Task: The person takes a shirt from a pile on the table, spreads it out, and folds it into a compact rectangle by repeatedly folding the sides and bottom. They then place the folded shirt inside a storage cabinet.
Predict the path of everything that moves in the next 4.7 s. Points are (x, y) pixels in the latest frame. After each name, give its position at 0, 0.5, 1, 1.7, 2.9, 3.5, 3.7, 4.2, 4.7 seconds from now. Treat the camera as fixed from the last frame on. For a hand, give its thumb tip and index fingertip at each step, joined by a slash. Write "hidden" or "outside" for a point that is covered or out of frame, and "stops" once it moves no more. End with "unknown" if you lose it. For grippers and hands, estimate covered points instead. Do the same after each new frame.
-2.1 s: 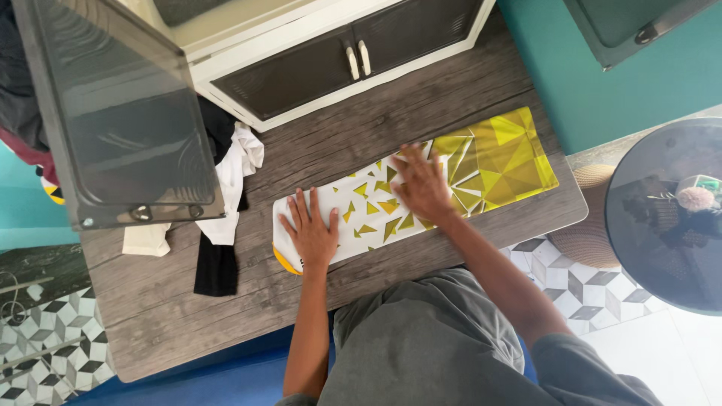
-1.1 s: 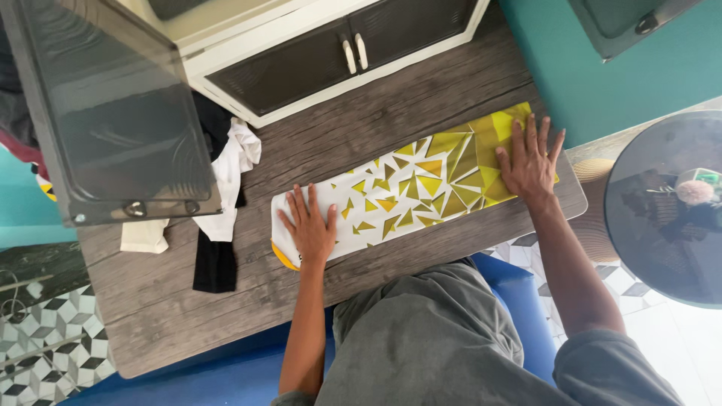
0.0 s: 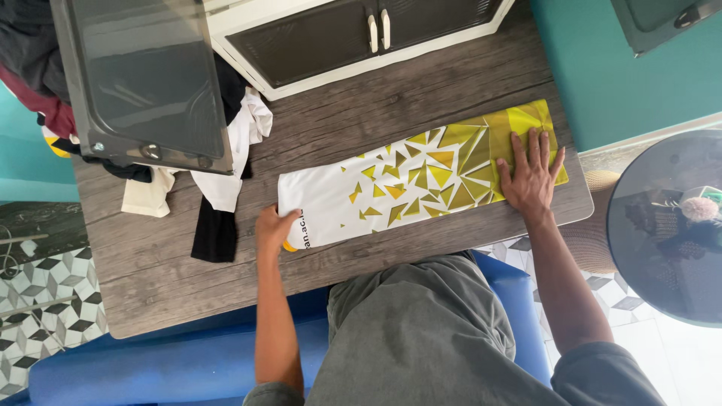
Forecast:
white and yellow geometric-patterned shirt: (422, 178) (422, 178) (447, 169) (454, 169) (426, 152) (405, 168) (387, 176) (382, 177) (387, 187)
left hand: (300, 212)/(291, 208) (291, 206)/(285, 197) (390, 197)/(378, 168) (360, 180)/(356, 162) (345, 218)/(331, 207) (348, 257)/(339, 254) (349, 270)/(337, 268) (333, 171)/(322, 165) (374, 120)/(346, 96)
right hand: (500, 160)/(515, 134) (500, 159)/(516, 133) (501, 160)/(517, 135) (497, 155)/(510, 128) (439, 184)/(458, 160) (427, 162)/(445, 135) (406, 165)/(417, 136) (424, 118)/(441, 97) (414, 117)/(422, 102)

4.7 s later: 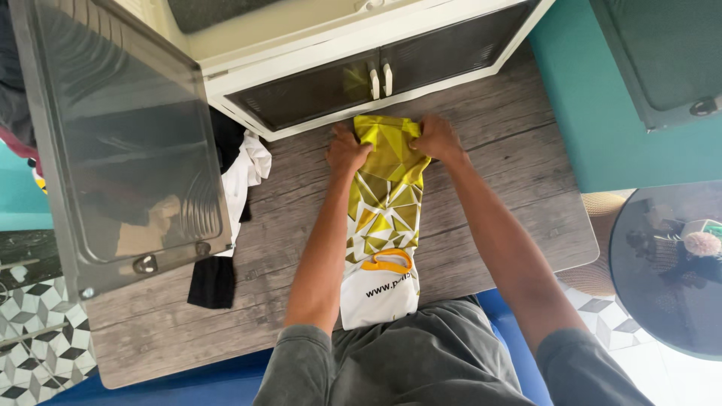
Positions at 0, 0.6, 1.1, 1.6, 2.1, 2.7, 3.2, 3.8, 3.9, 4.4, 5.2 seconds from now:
white and yellow geometric-patterned shirt: (384, 214) (364, 209) (364, 205) (363, 207) (361, 206) (360, 211) (358, 210) (360, 206) (361, 210) (369, 209) (367, 203)
left hand: (370, 144)/(341, 119) (325, 142)/(316, 126) (307, 135)/(293, 129) (340, 262)/(326, 246) (346, 285)/(335, 279) (345, 274)/(329, 263) (343, 267)/(331, 256) (350, 306)/(350, 292) (348, 308)/(349, 297) (339, 253)/(338, 248) (345, 268)/(336, 271)
right hand: (412, 143)/(420, 127) (381, 123)/(381, 111) (379, 124)/(389, 104) (402, 259)/(405, 238) (406, 271)/(416, 262) (406, 262)/(414, 242) (401, 256)/(407, 242) (410, 295)/(402, 278) (414, 298)/(408, 284) (414, 243)/(420, 233) (413, 253)/(428, 252)

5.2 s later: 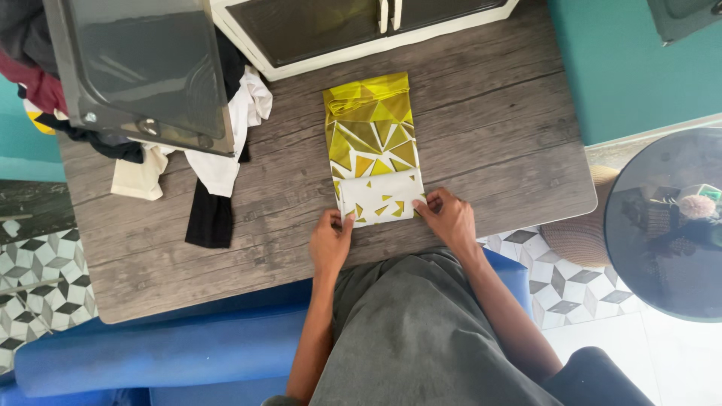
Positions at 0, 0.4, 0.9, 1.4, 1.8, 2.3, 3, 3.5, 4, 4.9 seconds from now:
left hand: (350, 214)/(341, 218) (345, 215)/(342, 218) (346, 214)/(340, 217) (351, 216)/(349, 218) (349, 192)/(342, 194) (344, 211)/(339, 212) (347, 208)/(341, 213) (342, 187)/(340, 191) (337, 193)/(334, 193) (357, 239)/(356, 212)
right hand: (418, 201)/(432, 202) (425, 200)/(431, 201) (421, 206)/(428, 205) (423, 204)/(430, 203) (423, 204)/(430, 203) (422, 203)/(430, 202) (426, 198)/(430, 199) (415, 175)/(425, 184) (415, 181)/(424, 179) (412, 232)/(396, 209)

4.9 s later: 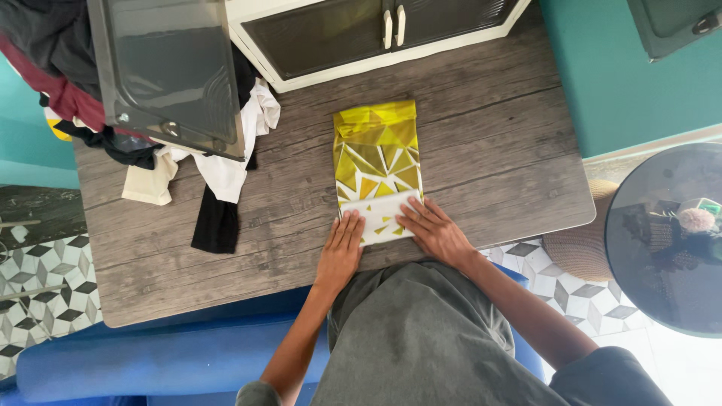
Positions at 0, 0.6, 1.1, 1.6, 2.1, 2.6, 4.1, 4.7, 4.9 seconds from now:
white and yellow geometric-patterned shirt: (379, 171) (392, 190) (397, 188) (397, 188) (400, 187) (401, 190) (391, 172) stops
left hand: (360, 245)/(359, 218) (364, 208)/(360, 206) (342, 195)/(339, 200) (365, 209)/(360, 212) (366, 203)/(359, 205) (366, 162)/(361, 148) (394, 225)/(381, 194) (367, 221)/(360, 222) (366, 220)/(361, 221)
right hand: (414, 237)/(398, 215) (425, 200)/(428, 196) (435, 190)/(447, 187) (436, 195)/(445, 194) (441, 187)/(449, 188) (428, 153)/(429, 139) (400, 218)/(399, 192) (413, 220)/(418, 188) (414, 219)/(418, 188)

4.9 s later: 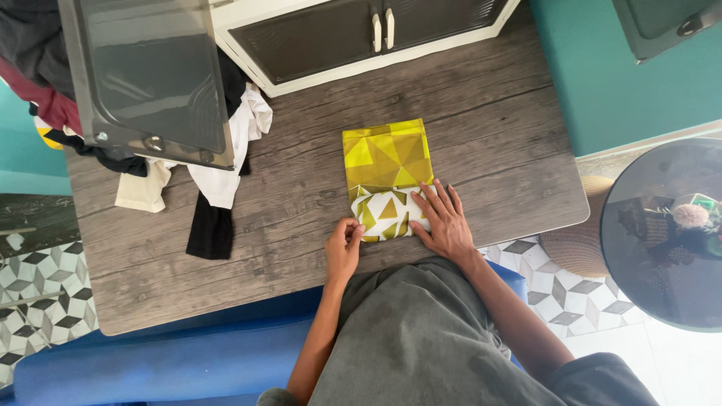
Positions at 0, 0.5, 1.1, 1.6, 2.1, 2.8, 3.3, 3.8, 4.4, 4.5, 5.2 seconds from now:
left hand: (362, 225)/(357, 226) (362, 203)/(356, 208) (362, 221)/(357, 220) (370, 238)/(362, 237) (368, 239)/(362, 237) (390, 213)/(375, 193) (391, 224)/(375, 196) (393, 226)/(386, 197) (383, 246)/(368, 222) (374, 247)/(367, 226) (351, 154)/(349, 156)
right hand: (410, 223)/(414, 192) (411, 223)/(414, 191) (411, 222)/(414, 192) (411, 222)/(414, 192) (411, 222)/(414, 192) (397, 227)/(394, 196) (403, 216)/(403, 186) (395, 227)/(395, 195) (410, 241)/(404, 212) (415, 240)/(405, 212) (426, 151)/(434, 145)

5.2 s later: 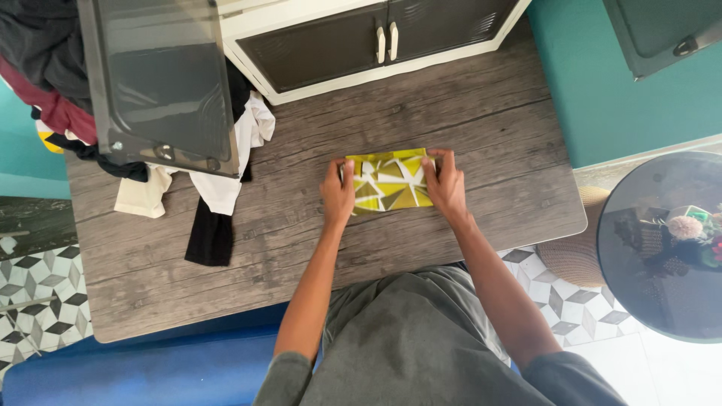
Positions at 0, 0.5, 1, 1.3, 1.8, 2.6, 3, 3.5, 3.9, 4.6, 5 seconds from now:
left hand: (350, 163)/(347, 164) (332, 155)/(326, 162) (349, 181)/(349, 185) (355, 157)/(344, 166) (349, 158)/(344, 163) (356, 205)/(353, 207) (355, 206)/(350, 207) (353, 198)/(347, 205) (351, 159)/(346, 166) (345, 171)/(342, 182) (343, 184)/(337, 193)
right hand: (424, 161)/(433, 154) (430, 151)/(438, 156) (430, 170)/(434, 170) (433, 160)/(438, 163) (432, 152)/(435, 154) (432, 192)/(439, 190) (433, 194)/(439, 193) (434, 186)/(438, 188) (424, 153)/(431, 160) (421, 156)/(429, 165) (425, 172)/(433, 175)

